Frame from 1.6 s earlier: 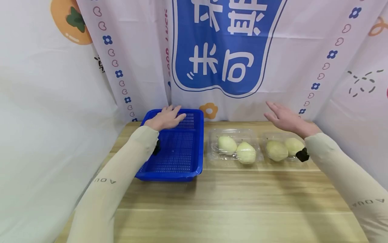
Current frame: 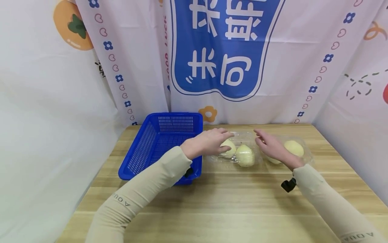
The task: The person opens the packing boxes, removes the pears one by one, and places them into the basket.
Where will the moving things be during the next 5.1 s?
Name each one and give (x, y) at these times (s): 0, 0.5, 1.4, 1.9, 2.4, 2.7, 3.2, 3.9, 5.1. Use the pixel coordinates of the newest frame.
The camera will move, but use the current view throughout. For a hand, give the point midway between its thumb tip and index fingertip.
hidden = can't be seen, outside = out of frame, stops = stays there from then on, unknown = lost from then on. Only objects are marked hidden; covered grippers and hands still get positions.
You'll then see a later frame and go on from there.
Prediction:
left hand: (227, 142) (233, 152) (233, 157) (232, 155) (233, 155) (232, 155) (231, 155) (232, 156) (233, 150)
right hand: (249, 133) (250, 134) (250, 138) (249, 142) (250, 144) (251, 143) (252, 146) (251, 150) (250, 153)

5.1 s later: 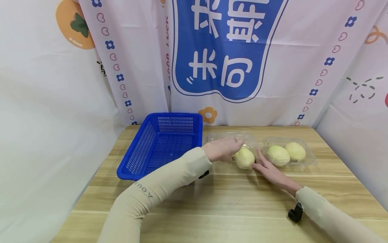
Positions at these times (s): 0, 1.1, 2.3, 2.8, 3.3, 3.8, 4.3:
left hand: (233, 151) (232, 124) (225, 114) (213, 116) (202, 122) (189, 129) (159, 129)
right hand: (249, 155) (250, 156) (251, 158) (251, 158) (251, 158) (251, 158) (245, 146)

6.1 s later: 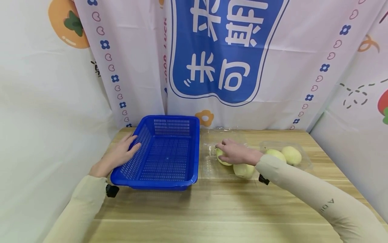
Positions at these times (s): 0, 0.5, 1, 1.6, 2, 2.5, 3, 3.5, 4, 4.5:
pale yellow pear: (225, 156) (224, 157) (223, 160) (221, 156) (216, 146) (202, 136) (188, 133) (176, 135) (166, 137) (157, 141)
right hand: (211, 152) (210, 157) (210, 162) (207, 156) (201, 146) (187, 135) (172, 132) (160, 135) (149, 136) (139, 139)

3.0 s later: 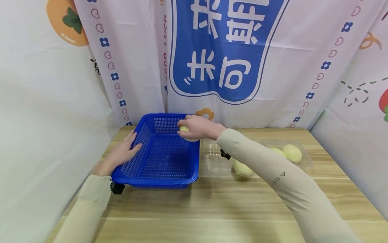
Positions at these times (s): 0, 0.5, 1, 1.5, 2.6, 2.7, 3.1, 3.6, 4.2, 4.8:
pale yellow pear: (189, 132) (177, 134) (166, 136) (157, 139) (165, 144) stops
right hand: (173, 131) (161, 134) (149, 135) (140, 138) (148, 137) (149, 137) (152, 136) (165, 134) (180, 136) (206, 146)

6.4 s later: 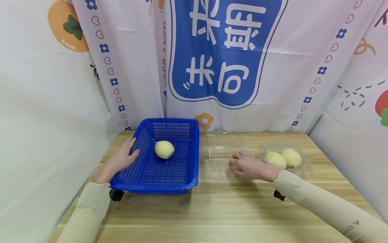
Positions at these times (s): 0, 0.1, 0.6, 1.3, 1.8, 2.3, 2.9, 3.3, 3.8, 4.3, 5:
pale yellow pear: (241, 168) (241, 168) (241, 168) (239, 160) (229, 146) (213, 135) (196, 129) (185, 132) (182, 136) (182, 140) (182, 146)
right hand: (225, 167) (224, 167) (225, 166) (223, 156) (213, 145) (198, 135) (181, 129) (172, 134) (168, 136) (169, 141) (169, 147)

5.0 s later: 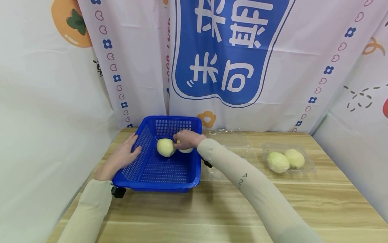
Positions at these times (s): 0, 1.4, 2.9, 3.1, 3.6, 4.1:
right hand: (171, 145) (180, 134) (254, 128) (266, 128) (290, 131) (297, 138)

